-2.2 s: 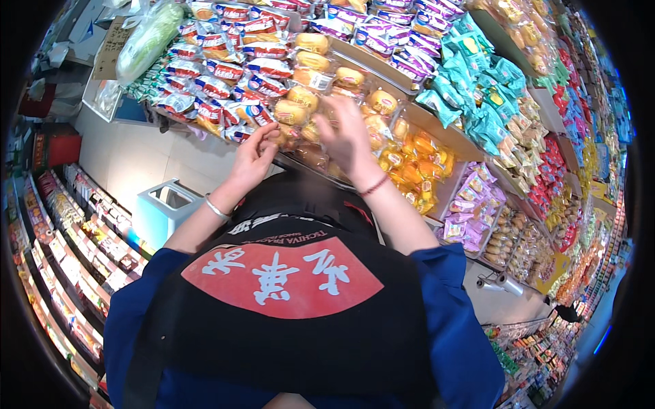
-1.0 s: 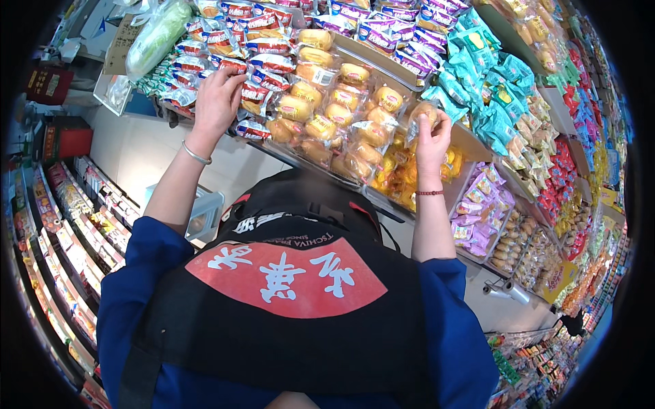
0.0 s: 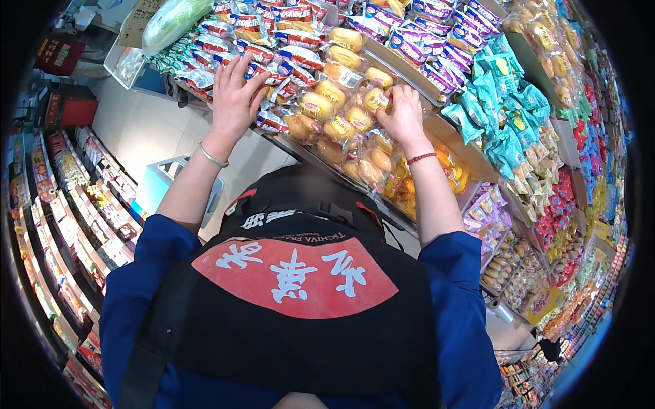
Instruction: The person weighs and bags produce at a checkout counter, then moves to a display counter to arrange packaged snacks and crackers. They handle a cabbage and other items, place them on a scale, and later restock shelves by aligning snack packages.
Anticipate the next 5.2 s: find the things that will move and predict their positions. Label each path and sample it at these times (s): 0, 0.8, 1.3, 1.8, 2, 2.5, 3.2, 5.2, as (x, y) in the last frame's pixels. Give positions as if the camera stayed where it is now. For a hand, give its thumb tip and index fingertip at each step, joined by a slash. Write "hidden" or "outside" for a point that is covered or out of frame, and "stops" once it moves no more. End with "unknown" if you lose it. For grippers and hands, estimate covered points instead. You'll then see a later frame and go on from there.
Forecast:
wrapped yellow bun with red label: (339, 129) (339, 129) (336, 126) (342, 135) (337, 132) (307, 113) (314, 117) (307, 117)
left hand: (261, 89)/(267, 72) (282, 116)/(289, 100) (314, 118)/(324, 113) (304, 112)/(311, 110) (299, 107)/(307, 104) (295, 119)/(299, 96) (306, 128)/(312, 111) (386, 120)/(397, 95)
right hand: (383, 110)/(391, 95) (377, 129)/(379, 127) (340, 129)/(351, 127) (352, 153)/(358, 152) (347, 150)/(352, 147) (321, 126)/(323, 125) (389, 152)/(397, 134) (402, 143)/(416, 130)

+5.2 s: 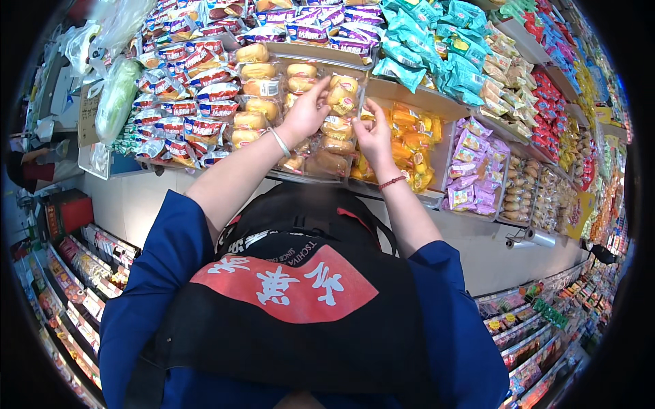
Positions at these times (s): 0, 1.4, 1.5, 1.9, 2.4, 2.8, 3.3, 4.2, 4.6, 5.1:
left hand: (329, 108)/(329, 79) (312, 101)/(323, 83) (316, 100)/(327, 81) (325, 105)/(335, 91) (327, 105)/(334, 84) (321, 174)/(344, 150) (370, 217)/(393, 202) (423, 272)/(444, 269) (447, 290)/(460, 287) (484, 250)/(489, 246)
right hand: (354, 122)/(363, 103) (303, 108)/(306, 89) (307, 114)/(310, 93) (313, 123)/(315, 104) (314, 120)/(316, 107) (354, 158)/(350, 154) (362, 199)/(364, 194) (414, 247)/(413, 238) (450, 287)/(448, 280) (480, 298)/(477, 294)

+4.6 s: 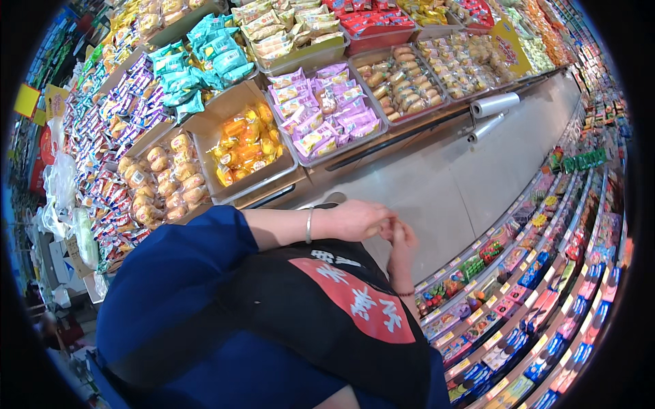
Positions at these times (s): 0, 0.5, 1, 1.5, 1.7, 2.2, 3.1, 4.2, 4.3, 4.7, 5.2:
left hand: (378, 228)/(394, 216) (405, 161)/(411, 154) (447, 135)/(448, 130) (478, 156)/(477, 152) (481, 158)/(480, 154) (515, 143)/(514, 141) (549, 126)/(546, 124) (556, 89)/(554, 88) (556, 88)/(554, 88) (565, 93)/(563, 93) (567, 92)/(566, 92)
right hand: (396, 224)/(390, 220) (463, 210)/(457, 209) (488, 173)/(481, 172) (509, 175)/(504, 174) (509, 177)/(504, 176) (522, 177)/(518, 177) (558, 137)/(555, 136) (564, 107)/(561, 107) (563, 108)/(561, 107) (571, 105)/(569, 104) (570, 109)/(568, 108)

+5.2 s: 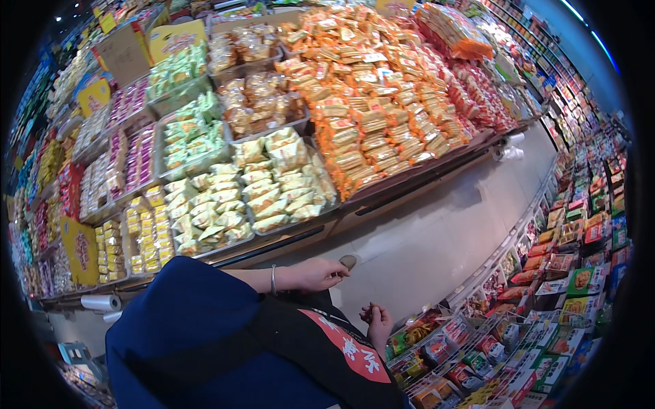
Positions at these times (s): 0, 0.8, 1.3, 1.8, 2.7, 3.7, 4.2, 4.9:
orange-edged rice cracker packet: hidden hidden hidden hidden (459, 82) (427, 83) stops
left hand: (339, 281)/(347, 276) (445, 197)/(451, 192) (490, 183)/(492, 179) (501, 145)/(503, 137) (489, 121)/(485, 107) (466, 129)/(458, 118) (455, 123)/(449, 114) (456, 122)/(451, 115)
right hand: (376, 307)/(370, 304) (447, 244)/(441, 243) (486, 210)/(481, 210) (500, 204)/(496, 203) (515, 130)/(511, 130) (425, 91)/(427, 83) (425, 98)/(422, 89) (394, 45)/(390, 39)

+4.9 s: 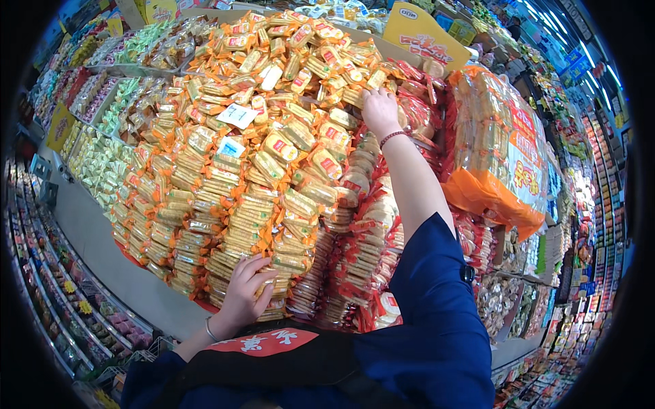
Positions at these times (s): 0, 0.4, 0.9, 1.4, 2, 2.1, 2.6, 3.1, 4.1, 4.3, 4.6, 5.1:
stack of orange-edged rice cracker packets: hidden (286, 264) (290, 267) (286, 267) (240, 254) (242, 259) (234, 260) (179, 236) (189, 184) (177, 178) stops
left hand: (271, 287)/(274, 273) (283, 280)/(291, 269) (294, 284)/(304, 271) (294, 284)/(302, 270) (238, 252)/(238, 229) (242, 256)/(245, 235) (242, 266)/(251, 250) (168, 253)/(185, 238) (156, 206)/(161, 194) (152, 210)/(156, 202) (153, 187)/(158, 180) (153, 184)/(161, 175)
right hand: (366, 105)/(366, 93) (372, 93)/(379, 92) (367, 114)/(372, 106) (375, 110)/(380, 101) (282, 238)/(283, 210) (271, 253)/(268, 230) (245, 286)/(246, 245) (176, 254)/(185, 230) (178, 193)/(196, 188) (166, 187)/(190, 178) (169, 189)/(192, 169) (169, 178)/(192, 165)

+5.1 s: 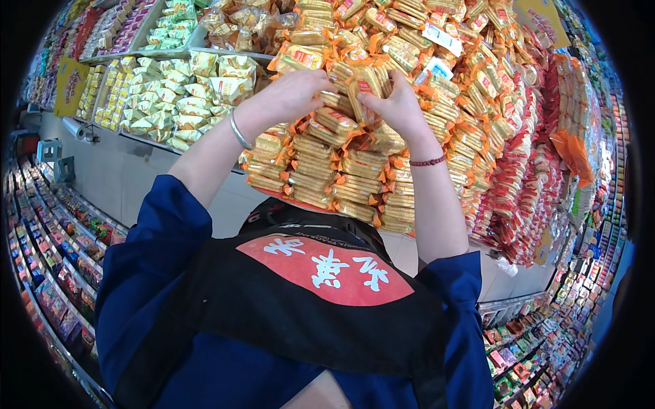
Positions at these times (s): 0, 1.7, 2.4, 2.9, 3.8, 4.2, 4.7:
stack of orange-edged rice cracker packets: (368, 90) (371, 68) (353, 77) (331, 82) (316, 78) (291, 103) (297, 97)
left hand: (320, 100)/(331, 89) (338, 103)/(343, 91) (287, 69)/(285, 52) (271, 85)/(271, 72) (247, 97)/(253, 91) (265, 121)/(269, 106) (280, 101)/(273, 75)
right hand: (359, 93)/(381, 79) (367, 82)/(387, 52) (351, 91)/(365, 59) (325, 99)/(341, 64) (310, 94)/(327, 58) (299, 117)/(297, 84) (297, 123)/(301, 82)

